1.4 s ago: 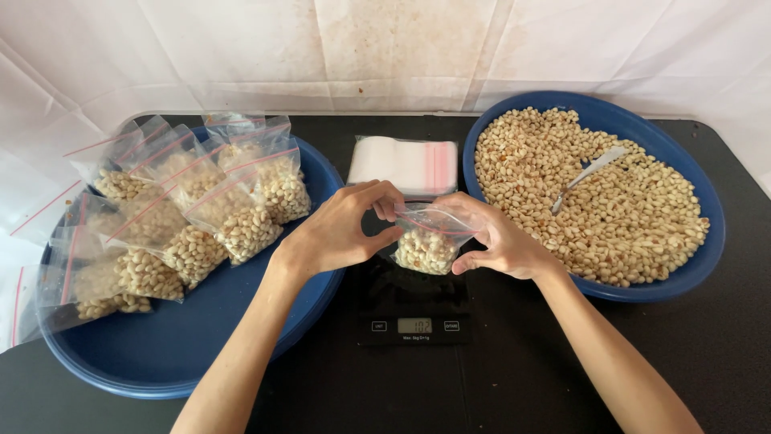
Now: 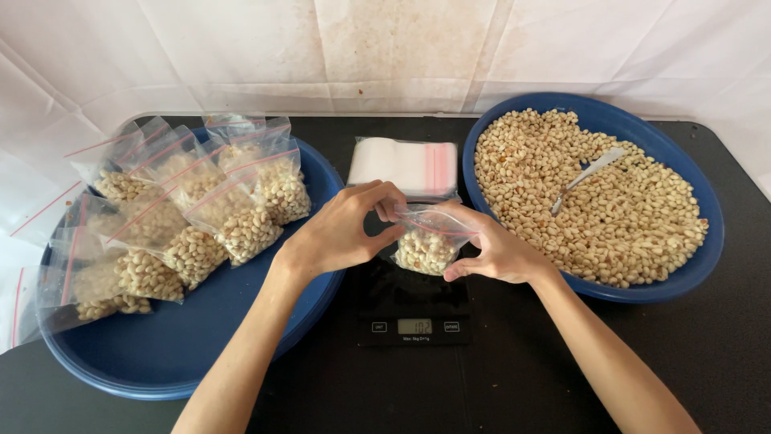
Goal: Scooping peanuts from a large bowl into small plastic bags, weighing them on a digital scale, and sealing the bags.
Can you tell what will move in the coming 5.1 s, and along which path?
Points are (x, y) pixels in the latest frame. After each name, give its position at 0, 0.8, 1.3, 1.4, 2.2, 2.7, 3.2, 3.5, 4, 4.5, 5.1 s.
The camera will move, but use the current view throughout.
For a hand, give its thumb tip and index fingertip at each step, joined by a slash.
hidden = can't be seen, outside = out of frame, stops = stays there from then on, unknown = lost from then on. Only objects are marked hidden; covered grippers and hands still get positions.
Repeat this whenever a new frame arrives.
small zip bag of peanuts: (426, 246) (426, 247) (428, 252) (428, 253) (435, 260) (435, 263) (436, 264) (365, 240) (295, 211) stops
small zip bag of peanuts: (152, 222) (152, 222) (152, 222) (152, 222) (152, 222) (152, 222) (152, 222) (152, 222) (152, 222) (152, 222) (126, 206)
left hand: (404, 229)/(404, 215) (412, 221)/(403, 222) (423, 245)/(412, 230) (425, 237)/(416, 234) (439, 245)/(424, 249) (438, 244)/(427, 246) (441, 241)/(431, 240) (333, 203)/(348, 197) (280, 182)/(278, 177) (80, 202)/(48, 197) (44, 177)/(62, 166)
right hand: (441, 281)/(421, 217) (456, 227)/(460, 224) (453, 224)/(457, 232) (450, 226)/(456, 233) (440, 240)/(443, 249) (445, 236)/(450, 246) (439, 239)/(440, 242) (457, 223)/(453, 222) (452, 233)/(448, 235) (468, 224)/(468, 230) (475, 221)/(474, 227)

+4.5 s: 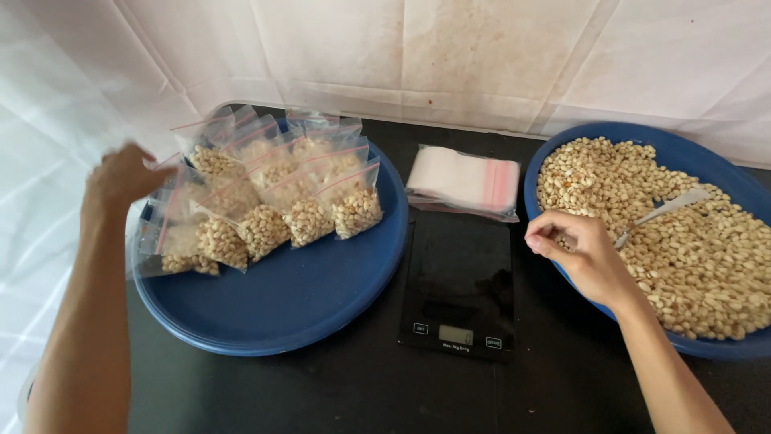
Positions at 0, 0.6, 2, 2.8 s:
small zip bag of peanuts: (229, 197) (215, 178) (233, 183) (233, 183)
left hand: (178, 170)/(153, 162) (155, 144)/(169, 137) (450, 191)/(456, 191) (464, 183)/(467, 180)
right hand: (526, 241)/(525, 247) (534, 240)/(531, 245) (532, 300)/(525, 306) (526, 300)/(521, 306)

